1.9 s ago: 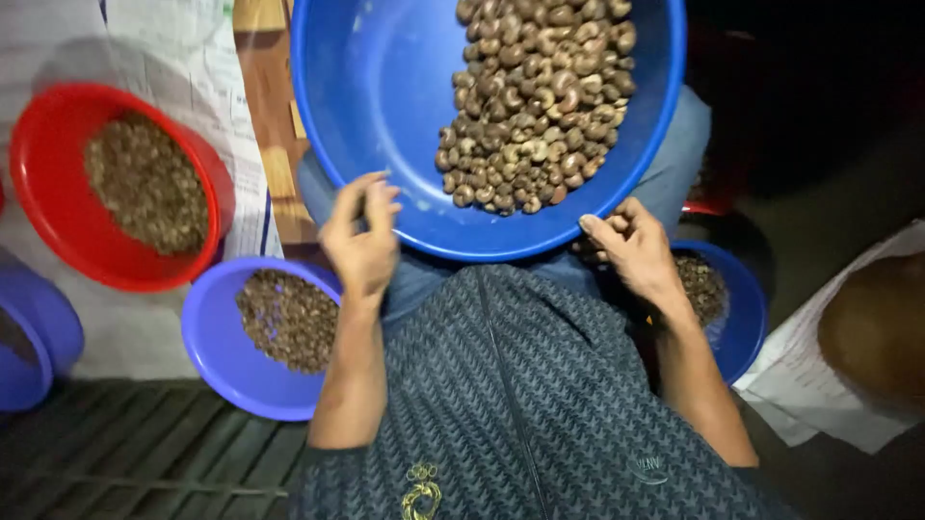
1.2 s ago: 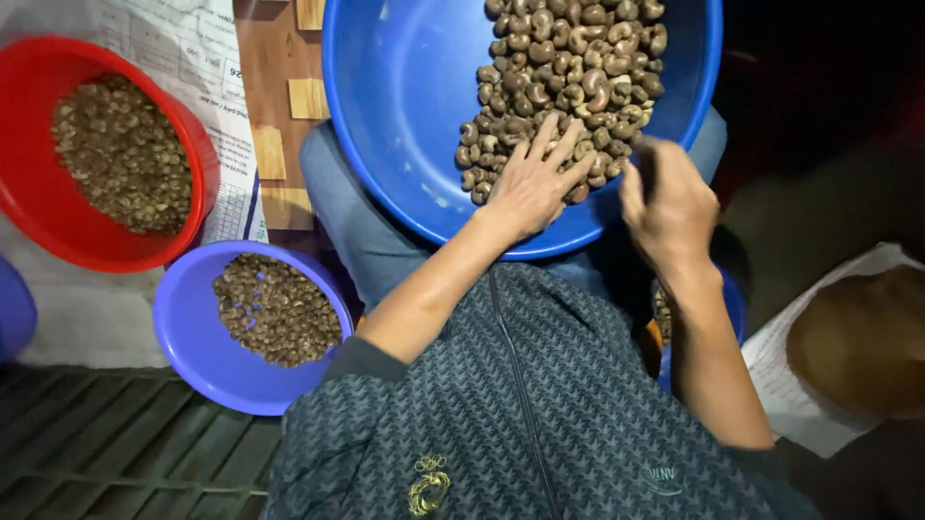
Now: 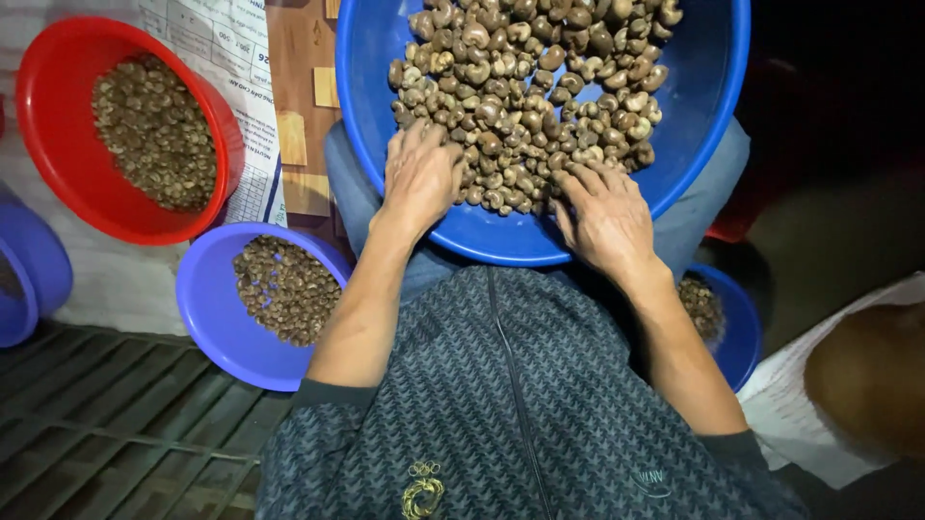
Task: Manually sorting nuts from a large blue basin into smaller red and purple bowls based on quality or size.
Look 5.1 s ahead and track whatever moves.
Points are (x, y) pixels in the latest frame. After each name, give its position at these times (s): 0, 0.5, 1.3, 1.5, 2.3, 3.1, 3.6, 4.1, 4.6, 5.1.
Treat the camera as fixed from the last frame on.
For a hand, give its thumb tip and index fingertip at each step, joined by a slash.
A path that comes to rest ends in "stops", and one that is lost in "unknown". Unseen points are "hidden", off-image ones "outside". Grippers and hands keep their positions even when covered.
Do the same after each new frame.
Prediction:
left hand: (459, 169)/(457, 170) (529, 95)/(520, 78) (492, 127)/(492, 133) (509, 125)/(505, 100) (467, 130)/(467, 139) (496, 169)/(500, 151) (500, 157)/(504, 151) (458, 152)/(475, 133) (505, 154)/(512, 153) (504, 166)/(495, 165)
right hand: (554, 205)/(557, 176) (565, 198)/(573, 165) (557, 124)/(541, 94) (558, 116)/(567, 106) (540, 138)/(535, 126) (608, 111)/(592, 137) (555, 158)/(554, 154) (538, 193)/(541, 172) (642, 122)/(604, 109) (562, 167)/(568, 162)

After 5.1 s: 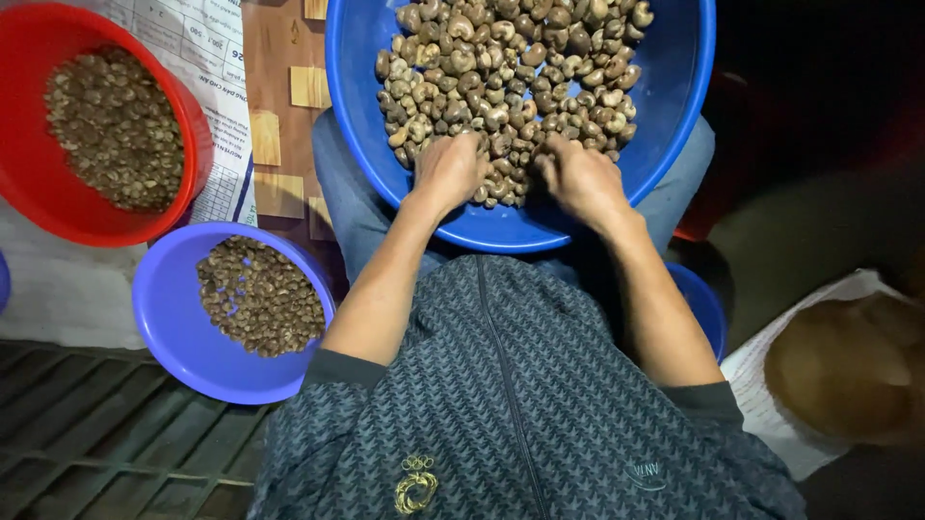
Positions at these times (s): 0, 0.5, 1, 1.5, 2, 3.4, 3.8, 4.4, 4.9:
handful of cashew nuts: (576, 147) (567, 158) (558, 169) (512, 172) (558, 175) hidden hidden hidden hidden
left hand: (485, 165)/(476, 164) (511, 163)/(516, 155) (520, 166)/(515, 166) (531, 124)/(530, 119) (560, 151)/(567, 136) (490, 157)/(483, 146) (469, 138)/(472, 140) (515, 158)/(515, 146) (483, 156)/(488, 144)
right hand: (542, 166)/(548, 162) (530, 180)/(540, 160) (566, 124)/(540, 149) (520, 130)/(497, 145) (578, 122)/(546, 144) (675, 174)/(679, 137) (567, 103)/(571, 91) (566, 90)/(562, 80) (626, 59)/(621, 83)

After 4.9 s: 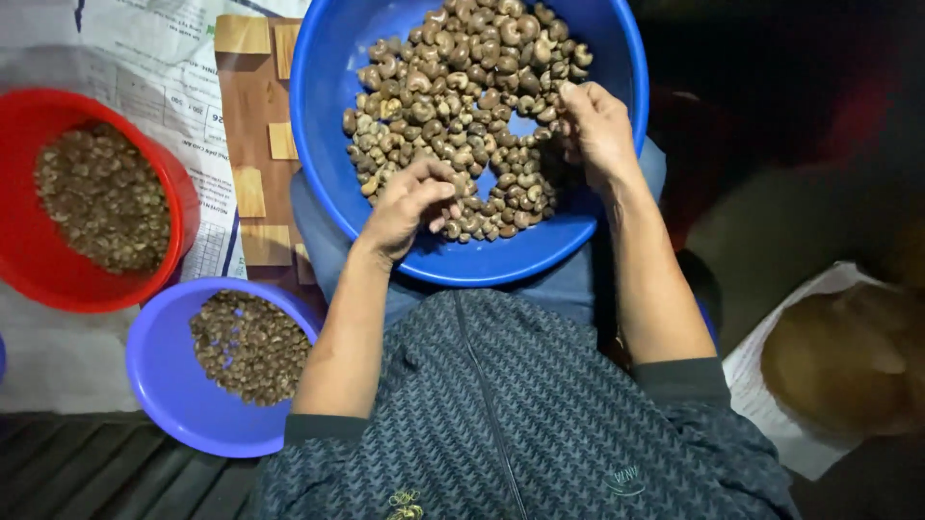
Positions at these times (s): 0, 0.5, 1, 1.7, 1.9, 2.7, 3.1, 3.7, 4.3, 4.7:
handful of cashew nuts: hidden hidden hidden hidden hidden hidden (540, 135) hidden hidden (475, 194)
left hand: (448, 190)/(451, 178) (460, 176)/(464, 188) (477, 211)/(481, 209) (464, 206)/(469, 204) (432, 191)/(452, 184) (436, 138)/(445, 162) (452, 140)/(446, 130) (459, 149)/(457, 152) (422, 169)/(434, 171) (493, 185)/(491, 166)
right hand: (570, 88)/(569, 110) (535, 137)/(538, 135) (508, 127)/(522, 137) (503, 143)/(521, 135) (497, 167)/(505, 146) (489, 133)/(498, 130) (552, 116)/(541, 107) (483, 117)/(485, 110) (472, 125)/(469, 156) (485, 147)/(462, 162)

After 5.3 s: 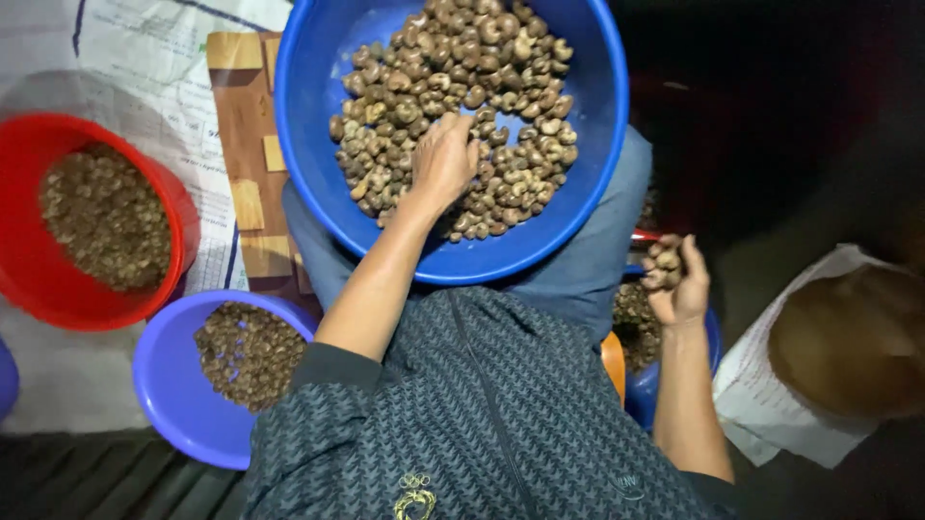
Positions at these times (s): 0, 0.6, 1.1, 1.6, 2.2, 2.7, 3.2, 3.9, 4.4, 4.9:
handful of cashew nuts: (665, 263) (638, 352) hidden hidden hidden hidden hidden hidden hidden hidden
left hand: (475, 145)/(472, 129) (472, 137)/(464, 133) (384, 146)/(396, 138) (407, 180)/(422, 169) (468, 159)/(456, 156) (465, 164)/(455, 155) (408, 148)/(410, 146) (446, 121)/(454, 150) (406, 133)/(405, 129) (417, 141)/(419, 143)
right hand: (695, 235)/(666, 238) (644, 329)/(644, 331) (678, 232)/(703, 218) (486, 165)/(488, 142) (511, 208)/(514, 181) (511, 157)/(514, 141) (498, 103)/(507, 98) (538, 95)/(527, 118) (496, 153)/(504, 143) (460, 162)/(451, 155)

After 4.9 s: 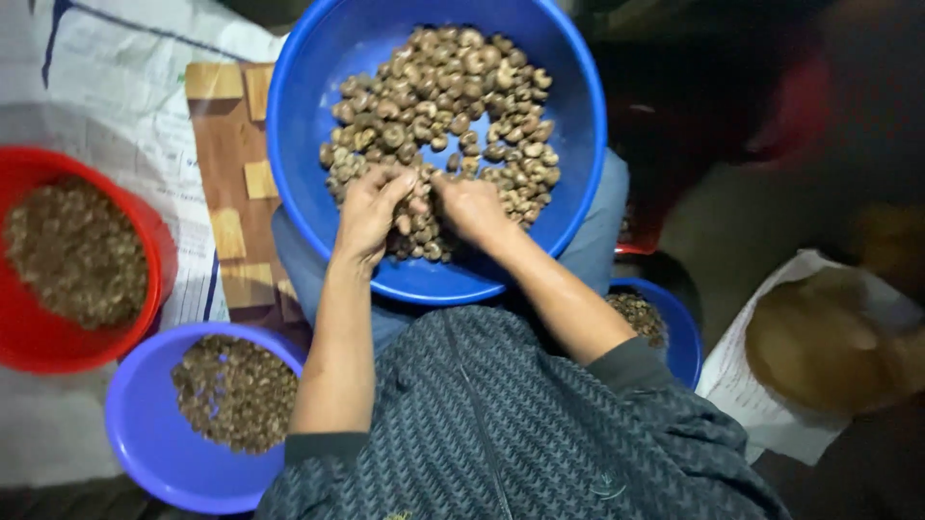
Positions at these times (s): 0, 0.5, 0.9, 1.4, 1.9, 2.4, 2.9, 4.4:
handful of cashew nuts: hidden hidden (446, 201) (635, 247) (629, 366) hidden hidden hidden
left hand: (409, 177)/(411, 178) (399, 181)/(400, 181) (458, 185)/(458, 174) (428, 208)/(432, 199) (431, 232)/(432, 220) (433, 241)/(432, 227) (502, 219)/(505, 208) (427, 184)/(426, 186)
right hand: (449, 193)/(440, 186) (429, 206)/(444, 200) (448, 156)/(429, 171) (636, 210)/(625, 220) (632, 352)/(630, 350) (639, 310)/(656, 306) (615, 220)/(622, 202) (506, 213)/(502, 216)

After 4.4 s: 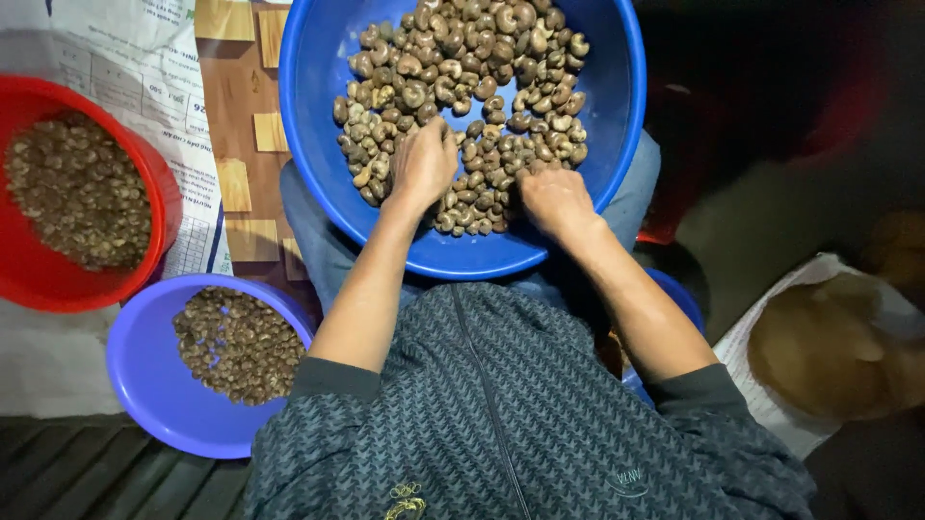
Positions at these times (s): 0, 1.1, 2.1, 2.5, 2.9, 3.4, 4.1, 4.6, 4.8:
handful of cashew nuts: hidden (485, 188) (666, 276) (645, 347) hidden hidden hidden hidden hidden
left hand: (452, 142)/(450, 145) (468, 147)/(467, 149) (446, 180)/(443, 161) (443, 182)/(441, 165) (445, 182)/(439, 165) (444, 177)/(437, 158) (443, 171)/(441, 160) (463, 133)/(465, 117) (460, 129)/(460, 118)
right hand: (532, 182)/(527, 185) (496, 158)/(483, 169) (670, 245)/(672, 244) (648, 329)/(647, 324) (650, 321)/(669, 317) (676, 185)/(686, 163) (524, 103)/(524, 96) (522, 115)/(519, 86) (522, 101)/(518, 121)

